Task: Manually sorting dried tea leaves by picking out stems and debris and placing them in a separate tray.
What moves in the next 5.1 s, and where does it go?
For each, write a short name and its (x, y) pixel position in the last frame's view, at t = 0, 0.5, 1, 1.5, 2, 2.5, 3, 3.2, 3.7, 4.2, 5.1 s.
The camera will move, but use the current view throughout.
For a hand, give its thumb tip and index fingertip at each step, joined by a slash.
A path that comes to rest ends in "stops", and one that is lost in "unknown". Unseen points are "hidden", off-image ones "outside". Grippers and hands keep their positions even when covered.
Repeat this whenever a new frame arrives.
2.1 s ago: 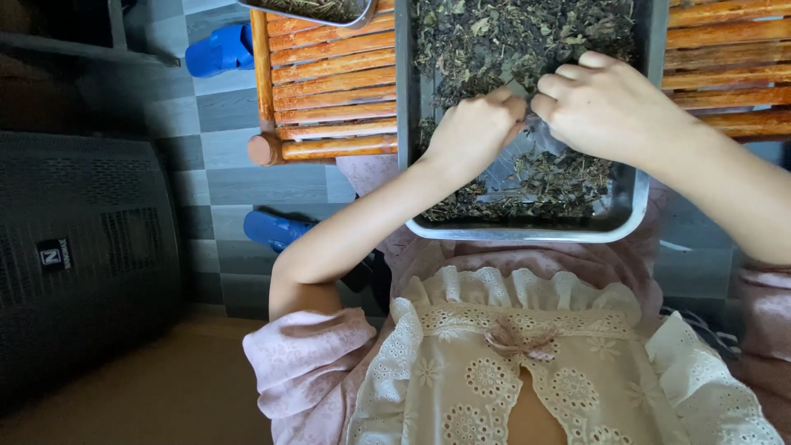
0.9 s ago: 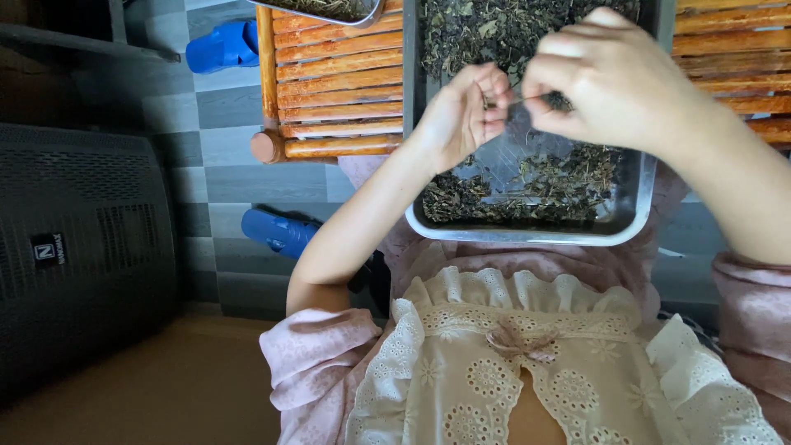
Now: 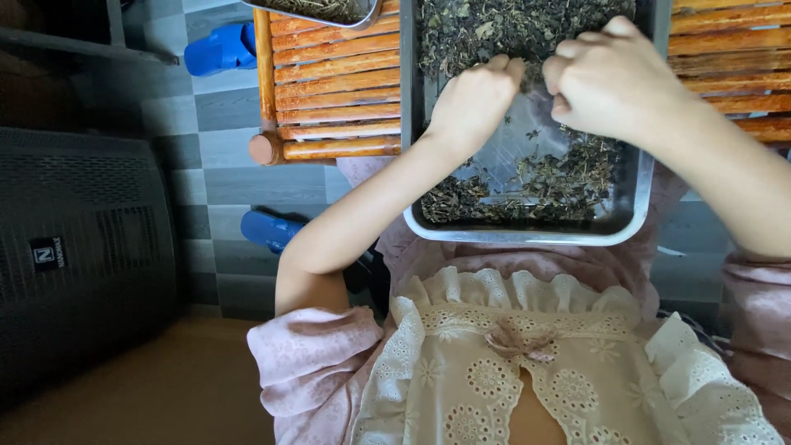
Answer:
small bunch of tea stems: hidden hidden hidden hidden hidden (472, 110) (480, 113) (483, 114) (491, 117) hidden hidden
left hand: (493, 88)/(508, 77) (492, 98)/(500, 98) (502, 93)/(501, 102) (501, 110)/(508, 116) (485, 82)/(482, 103) (486, 86)/(495, 101) (506, 119)/(494, 136) (503, 105)/(514, 119) (488, 71)/(527, 80) (434, 34)/(444, 20) (451, 140)/(450, 143)
right hand: (556, 109)/(562, 90) (544, 93)/(536, 96) (539, 110)/(545, 107) (540, 106)/(543, 102) (549, 100)/(549, 102) (521, 98)/(521, 87) (529, 127)/(530, 120) (546, 131)/(543, 126) (570, 82)/(563, 63) (696, 133)/(692, 131) (699, 156)/(702, 152)

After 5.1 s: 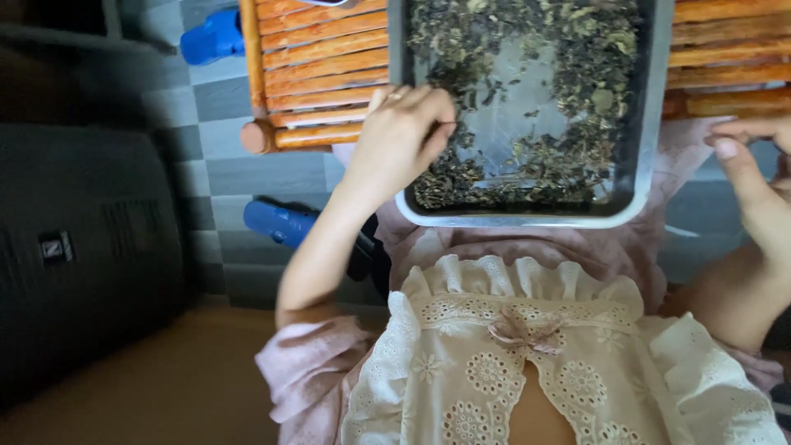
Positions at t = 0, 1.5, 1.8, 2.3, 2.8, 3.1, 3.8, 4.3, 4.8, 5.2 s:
small bunch of tea stems: hidden (468, 178) (485, 184) (472, 159) (466, 162) (470, 163) (442, 159) stops
left hand: (447, 127)/(446, 130) (464, 167)/(474, 160) (473, 161)/(490, 147) (455, 135)/(486, 113) (444, 141)/(474, 119) (448, 143)/(477, 122) (423, 145)/(434, 131) (422, 146)/(435, 133) (429, 145)/(443, 131) (431, 145)/(444, 132)
right hand: (714, 135)/(716, 131) (547, 138)/(561, 133) (555, 140)/(563, 127) (563, 136)/(566, 139) (556, 158)/(557, 152) (558, 152)/(565, 152) (522, 169)/(512, 169) (513, 152)/(501, 151) (510, 176)/(504, 150) (514, 175)/(517, 171)

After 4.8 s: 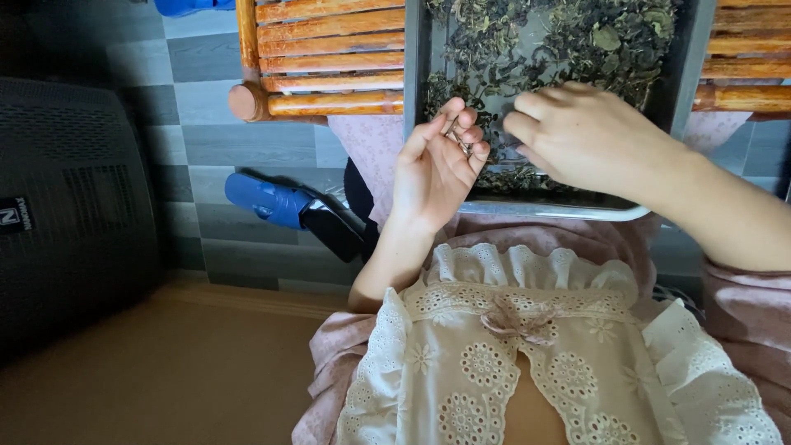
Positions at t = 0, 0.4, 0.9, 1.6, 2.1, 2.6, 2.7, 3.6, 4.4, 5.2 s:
small bunch of tea stems: (459, 138) (460, 139) (461, 141) (460, 141) (460, 143) (474, 146) (482, 147) (470, 140) (507, 149) (472, 140)
left hand: (442, 118)/(458, 104) (444, 119)/(459, 105) (443, 121)/(458, 107) (443, 120)/(458, 106) (442, 122)/(455, 108) (456, 122)/(475, 108) (467, 121)/(493, 106) (450, 119)/(473, 104) (490, 118)/(537, 98) (447, 115)/(489, 90)
right hand: (522, 158)/(518, 130) (527, 157)/(530, 153) (531, 144)/(529, 135) (533, 150)/(528, 137) (532, 140)/(527, 133) (557, 123)/(561, 118) (552, 124)/(548, 120) (554, 134)/(547, 114) (568, 105)/(562, 101) (574, 125)/(575, 112)

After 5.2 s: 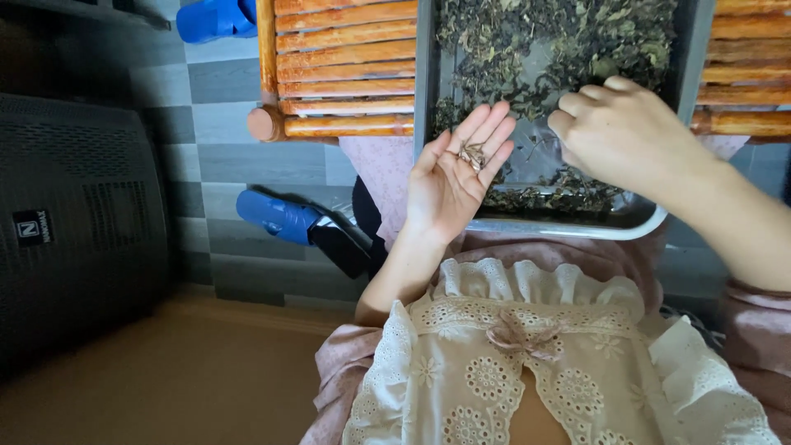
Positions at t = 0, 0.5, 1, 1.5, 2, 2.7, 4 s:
small bunch of tea stems: (472, 156) (493, 164) (499, 174) (504, 186) (511, 199) (511, 201) hidden
left hand: (449, 132)/(488, 109) (473, 137)/(516, 117) (533, 158)/(562, 156) (579, 216)/(595, 191) (563, 202)/(571, 191) (564, 204)/(567, 199) (513, 166)/(523, 193)
right hand: (570, 143)/(571, 130) (599, 149)/(602, 154) (587, 183)/(594, 190) (585, 215)/(568, 213) (584, 217)/(587, 218) (585, 207)/(589, 202) (635, 282)/(667, 267)

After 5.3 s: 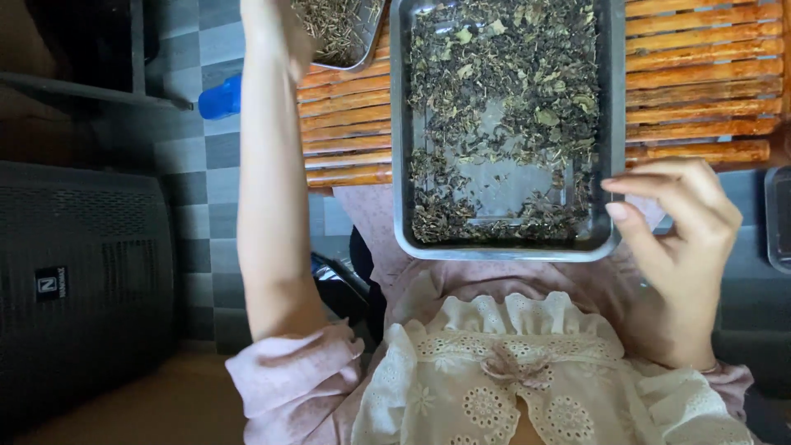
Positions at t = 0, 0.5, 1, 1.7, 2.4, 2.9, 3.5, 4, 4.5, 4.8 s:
thin brown tea stems: hidden hidden hidden (532, 215) (527, 212) (597, 200) (593, 208) hidden hidden hidden
left hand: outside (497, 166)/(501, 163) (512, 187)/(506, 191) (525, 219)/(525, 220) (510, 215)/(509, 218) (488, 194)/(504, 187) (494, 154)/(499, 156) (484, 177)/(492, 172) (539, 193)/(539, 187) (568, 173)/(570, 168)
right hand: (611, 200)/(611, 184) (620, 184)/(625, 174) (614, 193)/(618, 183) (544, 207)/(529, 196) (541, 210)/(542, 210) (605, 196)/(600, 194) (599, 205)/(601, 202) (615, 192)/(604, 188) (623, 179)/(597, 169) (635, 174)/(620, 163)

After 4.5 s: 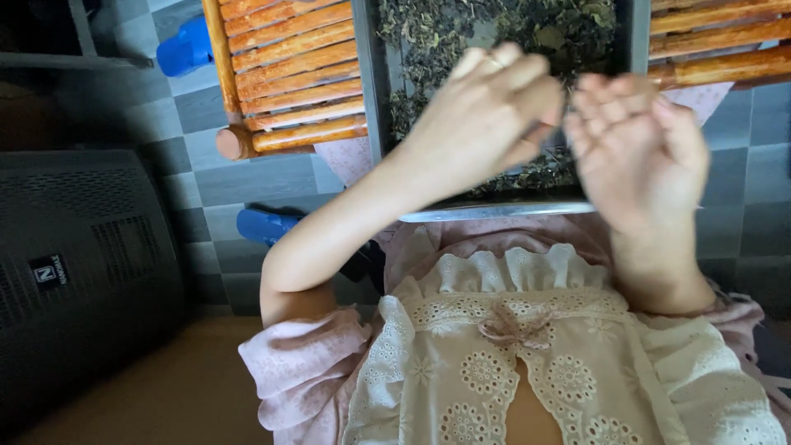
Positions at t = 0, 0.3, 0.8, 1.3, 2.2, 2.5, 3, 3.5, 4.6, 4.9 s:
thin brown tea stems: hidden hidden (676, 152) (669, 153) (561, 176) (571, 176) (570, 182) (574, 186) hidden hidden
left hand: (542, 130)/(541, 123) (577, 102)/(580, 95) (529, 145)/(546, 130) (528, 160)/(532, 138) (540, 156)/(546, 140) (533, 156)/(535, 142) (540, 145)/(546, 144) (536, 148)/(534, 149) (537, 157)/(528, 159) (538, 156)/(534, 163)
right hand: (648, 103)/(614, 93) (663, 93)/(645, 82) (725, 95)/(708, 95) (713, 96)/(695, 103) (559, 132)/(550, 129) (565, 138)/(555, 128) (559, 143)/(557, 138) (560, 148)/(557, 135) (545, 145)/(549, 134) (552, 140)/(554, 131)

